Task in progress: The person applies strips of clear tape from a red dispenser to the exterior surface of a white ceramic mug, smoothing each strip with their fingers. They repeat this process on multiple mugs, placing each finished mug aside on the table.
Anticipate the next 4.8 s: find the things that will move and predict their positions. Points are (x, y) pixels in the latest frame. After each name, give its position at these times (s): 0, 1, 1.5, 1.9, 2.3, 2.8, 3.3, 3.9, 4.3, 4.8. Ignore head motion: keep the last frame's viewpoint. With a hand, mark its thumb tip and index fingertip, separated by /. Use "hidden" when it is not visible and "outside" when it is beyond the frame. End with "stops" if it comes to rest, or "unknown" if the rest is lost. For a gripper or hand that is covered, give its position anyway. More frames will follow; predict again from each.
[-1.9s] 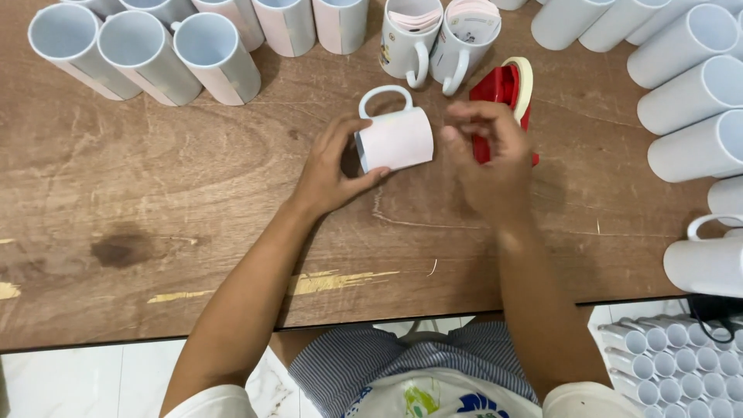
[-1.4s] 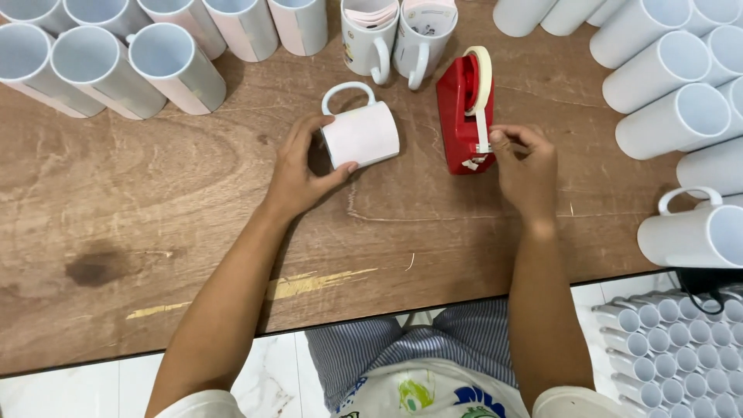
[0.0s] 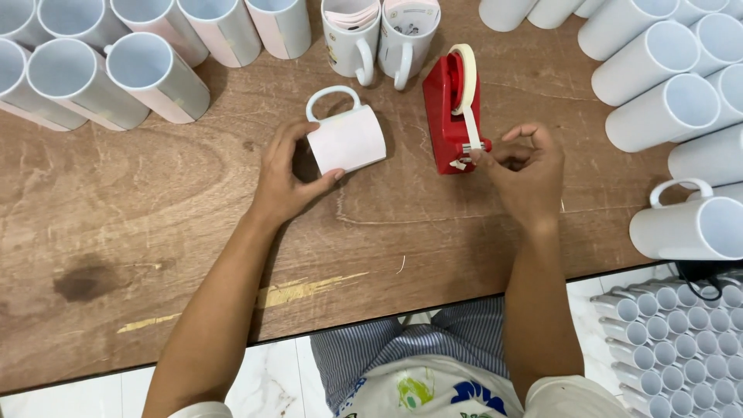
small strip of tape: hidden hidden hidden hidden (479, 164) (505, 161) (459, 172) (380, 173) (381, 173) (367, 174)
right hand: (471, 151)/(505, 137) (477, 157)/(499, 143) (480, 161)/(496, 147) (485, 163)/(499, 147) (480, 161)/(503, 142) (503, 159)/(528, 142) (476, 168)/(483, 155) (379, 167)/(379, 169) (382, 174)/(388, 148) (369, 175)/(396, 150)

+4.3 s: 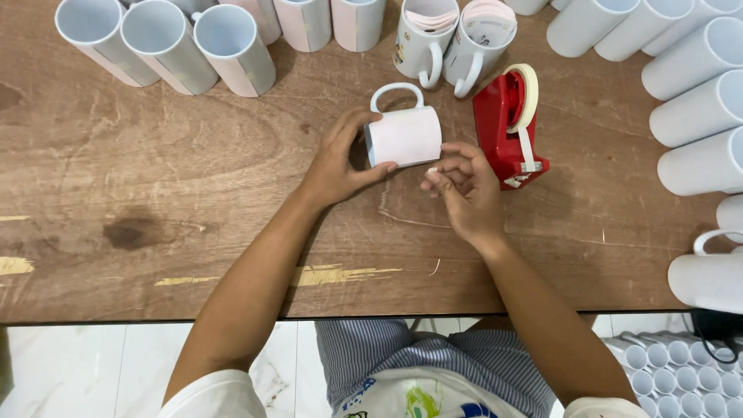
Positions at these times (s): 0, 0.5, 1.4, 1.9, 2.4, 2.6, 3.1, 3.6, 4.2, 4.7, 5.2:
white ceramic mug: (403, 136) (403, 138) (404, 140) (404, 140) (402, 141) (400, 137) (400, 133) (411, 145) (410, 151) (405, 160) (395, 162)
small strip of tape: (432, 172) (415, 172) (410, 169) (406, 171) hidden hidden hidden hidden hidden hidden hidden
left hand: (395, 166)/(380, 116) (396, 168)/(381, 117) (395, 172)/(383, 123) (394, 170)/(381, 121) (394, 170)/(379, 118) (391, 167)/(368, 109) (397, 172)/(369, 120) (393, 183)/(373, 136) (395, 178)/(384, 137) (392, 160)/(381, 124) (385, 163)/(372, 131)
right hand: (432, 173)/(443, 148) (417, 172)/(447, 153) (411, 165)/(449, 135) (407, 175)/(446, 137) (405, 171)/(445, 126) (406, 175)/(429, 142) (408, 170)/(424, 180) (425, 173)/(447, 149) (425, 173)/(444, 155) (418, 164)/(440, 139) (480, 34)/(489, 11)

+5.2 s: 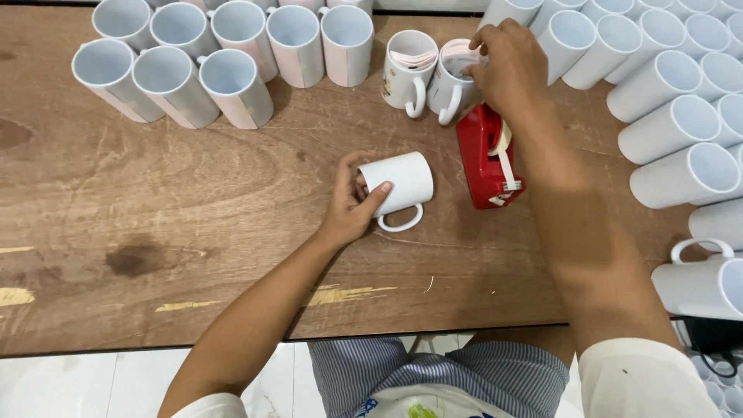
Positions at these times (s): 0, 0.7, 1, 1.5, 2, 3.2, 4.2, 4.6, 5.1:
pale pink transfer paper: (467, 56) (477, 31) (405, 175) (391, 184) (393, 188) (392, 193) (392, 188) stops
left hand: (387, 186)/(374, 157) (380, 181)/(369, 164) (366, 180)/(362, 161) (385, 197)/(373, 161) (380, 199)/(371, 166) (386, 222)/(369, 178) (387, 218)/(366, 174) (388, 215)/(367, 170) (392, 213)/(371, 170)
right hand: (468, 69)/(474, 49) (495, 21)/(492, 21) (420, 179)/(420, 175) (381, 219)/(383, 205) (408, 201)/(409, 165) (405, 208)/(408, 171) (509, 178)/(510, 183) (519, 179)/(517, 173) (517, 196)/(541, 180)

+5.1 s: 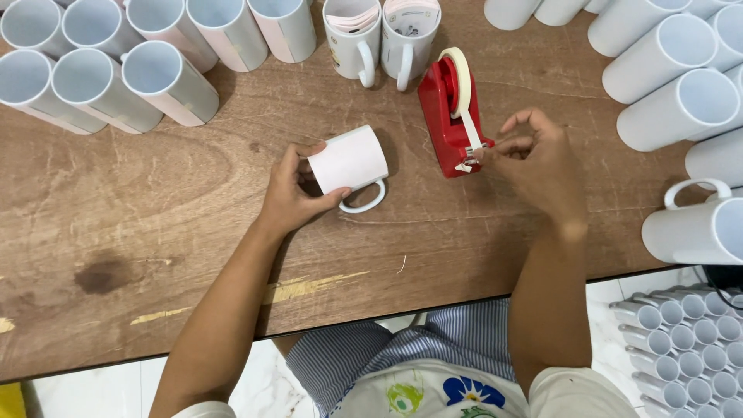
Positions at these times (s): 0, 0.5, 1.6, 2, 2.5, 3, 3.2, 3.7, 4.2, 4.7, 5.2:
white ceramic mug: (348, 161) (347, 163) (341, 168) (336, 176) (333, 178) (336, 180) (336, 179) (339, 177) (346, 170) stops
pale pink transfer paper: (348, 159) (347, 160) (340, 166) (335, 175) (335, 176) (340, 175) (341, 175) (338, 175) (346, 167) stops
small strip of tape: hidden (475, 160) (390, 170) (333, 147) (322, 152) (327, 151) (331, 150) hidden hidden hidden hidden
left hand: (349, 190)/(321, 147) (346, 192)/(319, 147) (339, 199)/(313, 152) (335, 202)/(310, 155) (334, 204)/(310, 159) (336, 206)/(311, 163) (336, 207)/(312, 163) (338, 207)/(313, 161) (345, 199)/(320, 155) stops
right hand: (477, 156)/(503, 133) (471, 165)/(500, 140) (390, 166)/(392, 163) (330, 137)/(334, 137) (322, 150)/(325, 146) (326, 149)/(324, 128) (328, 146)/(324, 124) (366, 136)/(360, 121) (478, 140)/(478, 143) (486, 137)/(485, 134) (478, 169)/(505, 142)

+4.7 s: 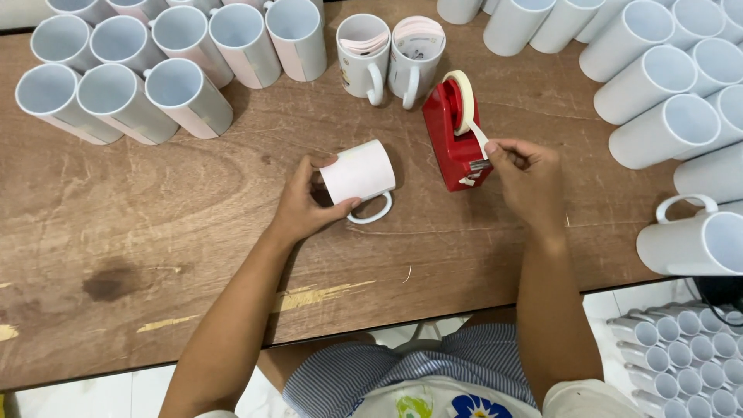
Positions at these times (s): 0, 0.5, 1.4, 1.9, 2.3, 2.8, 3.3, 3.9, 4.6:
small strip of tape: hidden (480, 169) (526, 147) (405, 190) (391, 179) (368, 195) (366, 195) (363, 197) (361, 187)
left hand: (354, 202)/(330, 161) (353, 199)/(328, 158) (352, 199)/(330, 162) (348, 196)/(319, 148) (347, 199)/(318, 152) (347, 198)/(319, 151) (349, 201)/(324, 153) (348, 199)/(321, 151) (345, 188)/(318, 149)
right hand: (487, 146)/(485, 144) (480, 175)/(505, 150) (523, 147)/(543, 140) (406, 190)/(406, 183) (394, 177)/(394, 173) (368, 196)/(400, 163) (367, 195)/(402, 161) (368, 196)/(400, 155) (365, 198)/(384, 152)

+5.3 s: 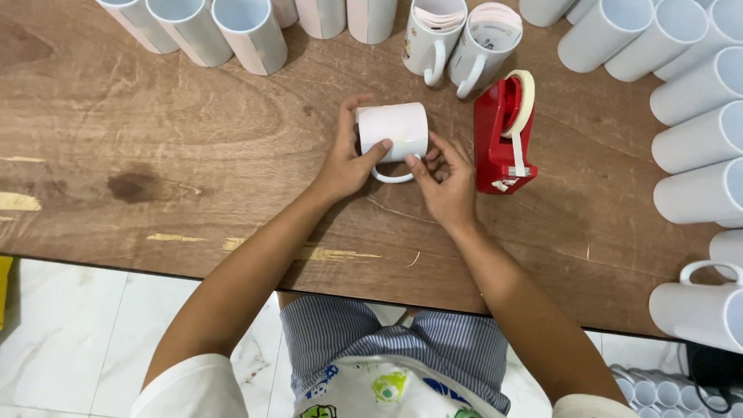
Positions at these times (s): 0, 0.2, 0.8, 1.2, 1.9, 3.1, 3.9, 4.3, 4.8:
left hand: (387, 140)/(368, 98) (388, 140)/(365, 103) (399, 155)/(378, 112) (389, 144)/(378, 112) (390, 146)/(379, 116) (390, 147)/(378, 118) stops
right hand: (410, 158)/(429, 132) (416, 146)/(428, 127) (408, 149)/(428, 120) (399, 152)/(426, 122) (404, 149)/(430, 128) (419, 146)/(429, 135) (403, 146)/(429, 132) (403, 149)/(430, 135) (410, 149)/(431, 135)

